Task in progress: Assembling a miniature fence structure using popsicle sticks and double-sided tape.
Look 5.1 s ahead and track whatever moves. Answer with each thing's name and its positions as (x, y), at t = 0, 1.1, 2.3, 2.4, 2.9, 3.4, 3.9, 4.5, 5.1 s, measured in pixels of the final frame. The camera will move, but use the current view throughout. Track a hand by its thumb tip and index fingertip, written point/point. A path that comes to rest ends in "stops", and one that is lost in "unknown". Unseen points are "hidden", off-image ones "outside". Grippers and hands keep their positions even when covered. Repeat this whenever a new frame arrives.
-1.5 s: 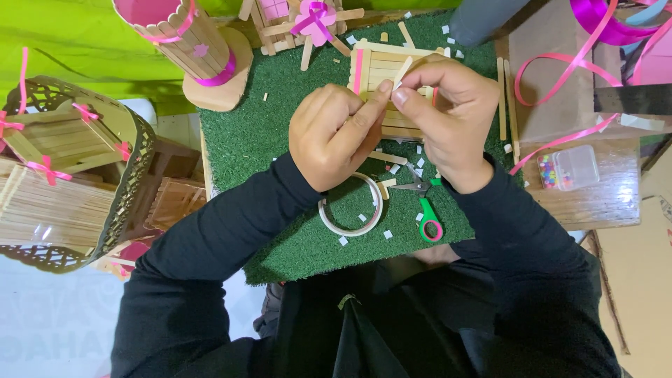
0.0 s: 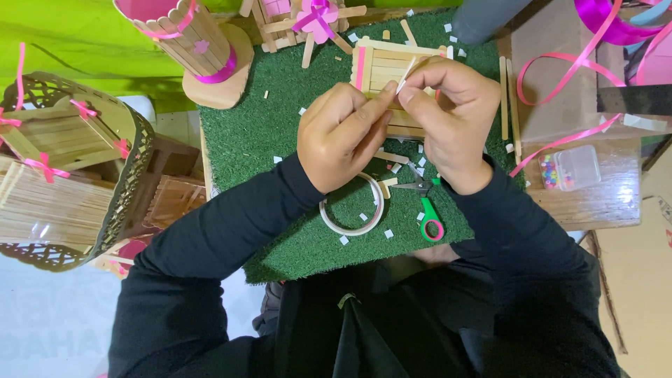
taped popsicle stick: (405, 76) (390, 61) (365, 49) (362, 50) (362, 52) (351, 51) (361, 52) (395, 70) (406, 83)
short notched popsicle stick: hidden (454, 163) (447, 164) (448, 164) (453, 164) (452, 159) (461, 142) (413, 93) (413, 93)
white tape backing strip: (408, 71) (440, 72) (457, 130) (464, 125) (464, 125) (464, 125) hidden hidden hidden
left hand: (384, 106)/(393, 86) (374, 92)/(377, 78) (355, 75)/(344, 81) (353, 76)/(345, 81) (358, 81)/(349, 81) (349, 73)/(341, 75) (358, 80)/(347, 78) (383, 105)/(377, 101) (388, 118)/(382, 112)
right hand: (403, 84)/(404, 92) (450, 66)/(447, 72) (459, 150)/(465, 164) (459, 153)/(464, 162) (455, 166)/(464, 162) (462, 167)/(462, 160) (458, 147)/(463, 124) (421, 82)/(433, 71) (418, 84)/(434, 73)

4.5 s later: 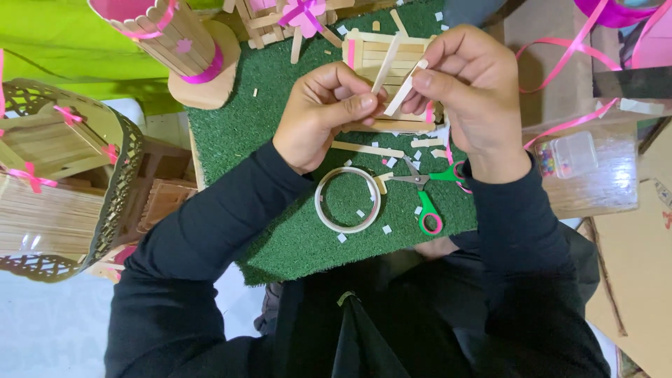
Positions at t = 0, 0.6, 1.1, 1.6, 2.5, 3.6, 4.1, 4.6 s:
taped popsicle stick: (386, 64) (398, 77) (399, 79) (398, 78) (399, 82) stops
left hand: (375, 101)/(369, 97) (381, 114)/(375, 107) (377, 116)/(375, 109) (376, 118)/(373, 112) (375, 119)/(373, 114) (375, 117)/(378, 114) (376, 118)/(378, 114) (379, 117)/(372, 116)
right hand: (413, 75)/(425, 64) (410, 78)/(426, 65) (408, 75)/(425, 67) (407, 77)/(424, 68) (404, 80)/(423, 72) (405, 80)/(426, 73) (402, 80)/(427, 72) (405, 85)/(438, 59)

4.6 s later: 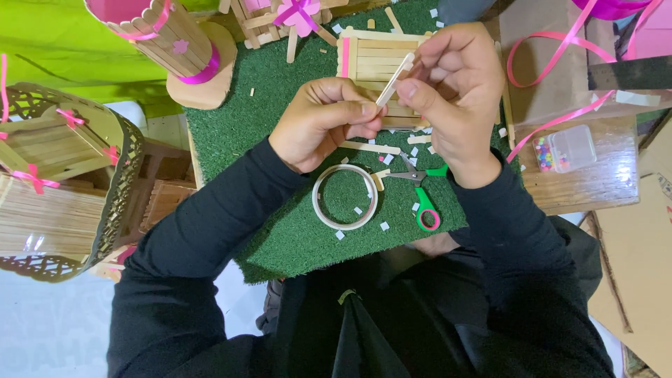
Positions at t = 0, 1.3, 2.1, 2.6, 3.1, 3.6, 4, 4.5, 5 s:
taped popsicle stick: (394, 79) (393, 86) (390, 83) (377, 91) (396, 115) stops
short notched popsicle stick: (396, 81) (394, 86) (391, 83) (377, 91) (396, 115) stops
white double-sided tape roll: (344, 196) (344, 196) (344, 196) (344, 196) (348, 177) (343, 175) (341, 171) (365, 154) (396, 163)
left hand: (374, 113)/(367, 112) (383, 115)/(373, 98) (370, 101)/(369, 92) (362, 99)/(358, 74) (363, 205)/(370, 202) (356, 205)/(364, 203) (352, 206)/(370, 188) (359, 189)/(367, 129) (377, 201)/(389, 158)
right hand: (398, 80)/(431, 54) (393, 74)/(438, 38) (381, 79)/(408, 43) (387, 79)/(392, 87) (410, 114)/(417, 117) (406, 122)/(414, 120) (416, 117)/(426, 116) (428, 189)/(435, 163) (432, 216)/(438, 181)

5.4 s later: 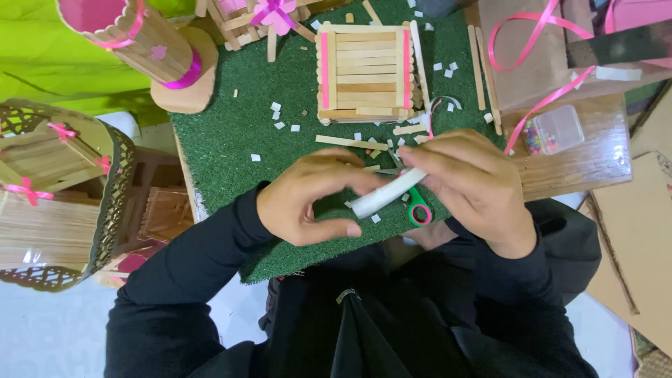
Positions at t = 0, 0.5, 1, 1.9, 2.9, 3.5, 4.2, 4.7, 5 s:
white double-sided tape roll: (387, 193) (370, 165) (360, 171) (336, 212) (362, 267) (368, 188) (342, 135) (366, 137) (367, 142)
green and pink scissors: (417, 200) (417, 200) (417, 200) (417, 200) (417, 200) (417, 200) (411, 194) (473, 162) (478, 153)
left hand: (362, 233)/(384, 189) (351, 175)/(369, 165) (355, 198)/(371, 170) (355, 175)/(359, 177) (338, 154)/(342, 159) (358, 172)/(382, 138) (314, 130)/(325, 116) (355, 181)/(361, 133) (356, 186)/(362, 133)
right hand: (422, 173)/(405, 151) (380, 157)/(380, 126) (382, 177)/(379, 144) (369, 183)/(376, 176) (366, 271)/(364, 261) (376, 205)/(368, 183) (431, 210)/(428, 187) (463, 201)/(482, 140) (454, 164)/(486, 133)

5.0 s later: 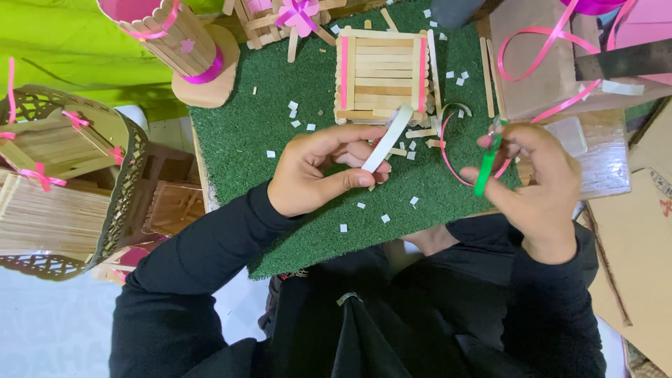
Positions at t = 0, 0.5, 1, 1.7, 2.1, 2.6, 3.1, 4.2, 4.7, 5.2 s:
white double-sided tape roll: (387, 140) (373, 146) (383, 131) (398, 188) (391, 170) (380, 133) (371, 139) (361, 131) (357, 146) (353, 147)
green and pink scissors: (490, 155) (432, 183) (396, 163) (435, 171) (452, 163) (427, 177) (417, 174) stops
yellow utility knife: hidden hidden hidden hidden hidden hidden hidden (639, 222) (452, 158) (439, 155)
left hand: (373, 182)/(382, 131) (364, 164)/(374, 141) (376, 173)/(364, 145) (374, 180)/(387, 173) (365, 189)/(392, 152) (357, 156)/(372, 117) (361, 152)/(372, 124) (357, 146)/(366, 126) (346, 154)/(356, 130) (347, 160)/(355, 130)
right hand: (464, 167)/(497, 138) (454, 201)/(453, 170) (367, 183)/(414, 137) (427, 197)/(417, 150) (462, 191)/(473, 170) (448, 193)/(448, 175) (474, 218)/(474, 197) (566, 229)/(581, 196) (457, 187)/(438, 171) (449, 176)/(442, 191)

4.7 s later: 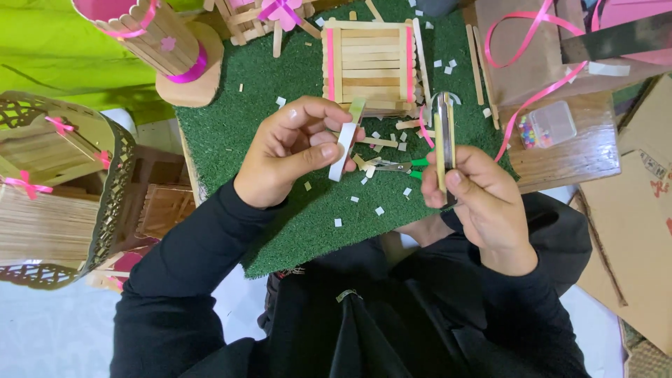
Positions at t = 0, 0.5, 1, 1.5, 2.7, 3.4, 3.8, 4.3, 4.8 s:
white double-sided tape roll: (348, 140) (344, 140) (329, 139) (332, 137) (340, 132) stops
yellow utility knife: (444, 147) (431, 145) (406, 166) (417, 163) (397, 176) (385, 176) (379, 177) (375, 173) (371, 169)
left hand: (337, 148)/(346, 123) (339, 154)/(345, 123) (347, 164)/(349, 131) (347, 164)/(351, 134) (353, 161)/(363, 124) (354, 166)/(339, 113) (353, 165)/(335, 118) (361, 169)/(331, 125) (362, 172)/(331, 126)
right hand: (450, 177)/(431, 161) (442, 166)/(436, 181) (438, 172)/(430, 155) (439, 178)/(439, 152) (403, 191)/(388, 151) (382, 186)/(375, 158) (378, 190)/(370, 168) (376, 181)/(370, 163) (374, 175)/(368, 160)

